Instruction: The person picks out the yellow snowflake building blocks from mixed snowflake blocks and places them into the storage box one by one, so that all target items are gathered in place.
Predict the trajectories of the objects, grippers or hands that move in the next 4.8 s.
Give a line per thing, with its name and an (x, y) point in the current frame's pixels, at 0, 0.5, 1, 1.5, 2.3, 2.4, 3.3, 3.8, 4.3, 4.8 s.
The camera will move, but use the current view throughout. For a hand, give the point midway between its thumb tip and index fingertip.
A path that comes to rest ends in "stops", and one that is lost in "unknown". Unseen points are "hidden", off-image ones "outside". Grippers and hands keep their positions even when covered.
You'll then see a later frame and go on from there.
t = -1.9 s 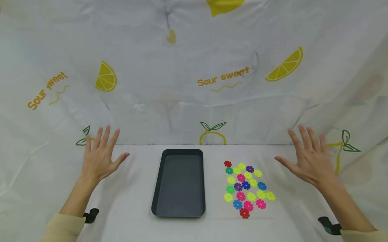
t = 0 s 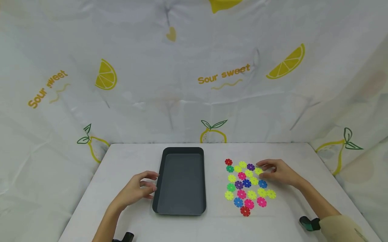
yellow snowflake block: (258, 171) (258, 171) (259, 171) (259, 171) (259, 171) (260, 171) (255, 168) (239, 162) (224, 160) (207, 158)
right hand: (263, 172) (263, 173) (263, 173) (263, 173) (263, 174) (264, 174) (260, 170) (244, 165) (229, 162) (212, 160)

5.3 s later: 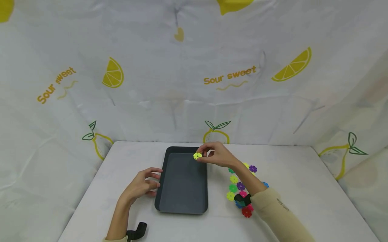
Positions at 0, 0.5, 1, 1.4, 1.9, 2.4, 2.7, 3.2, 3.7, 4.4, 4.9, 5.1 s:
yellow snowflake block: (198, 156) (187, 154) (177, 153) (174, 154) (173, 155) (171, 157) (172, 158) stops
right hand: (202, 159) (192, 157) (182, 156) (178, 155) (177, 157) (175, 159) (176, 159) (176, 159) (175, 156) (182, 151) (203, 146) (212, 147)

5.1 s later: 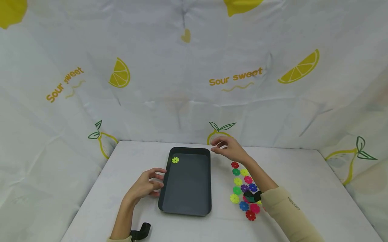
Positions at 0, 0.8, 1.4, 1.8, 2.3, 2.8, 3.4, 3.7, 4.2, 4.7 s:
yellow snowflake block: (249, 168) (249, 168) (249, 168) (249, 168) (250, 167) (250, 167) (246, 159) (238, 155) (217, 153) (195, 152)
right hand: (216, 149) (246, 165) (253, 169) (253, 169) (254, 170) (254, 170) (250, 162) (242, 158) (220, 155) (199, 154)

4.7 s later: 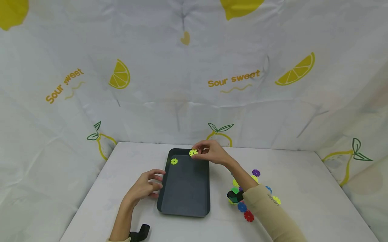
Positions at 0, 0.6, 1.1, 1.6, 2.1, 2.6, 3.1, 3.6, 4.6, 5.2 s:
yellow snowflake block: (193, 153) (177, 157) (173, 161) (173, 163) (173, 166) (172, 171) stops
right hand: (198, 155) (180, 159) (177, 163) (177, 166) (176, 168) (177, 169) (176, 169) (176, 167) (190, 156) (212, 156)

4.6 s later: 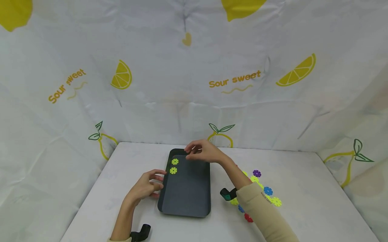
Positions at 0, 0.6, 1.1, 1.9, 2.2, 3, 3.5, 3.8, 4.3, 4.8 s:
right hand: (190, 156) (213, 156) (229, 162) (246, 174) stops

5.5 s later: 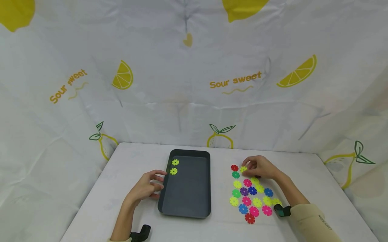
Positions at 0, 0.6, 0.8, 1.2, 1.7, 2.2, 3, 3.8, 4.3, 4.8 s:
yellow snowflake block: (244, 169) (236, 163) (231, 162) (217, 162) (199, 161) (183, 162) (175, 165) (173, 174) (171, 178) (171, 179)
right hand: (248, 172) (241, 165) (236, 164) (223, 163) (204, 163) (188, 164) (178, 167) (176, 175) stops

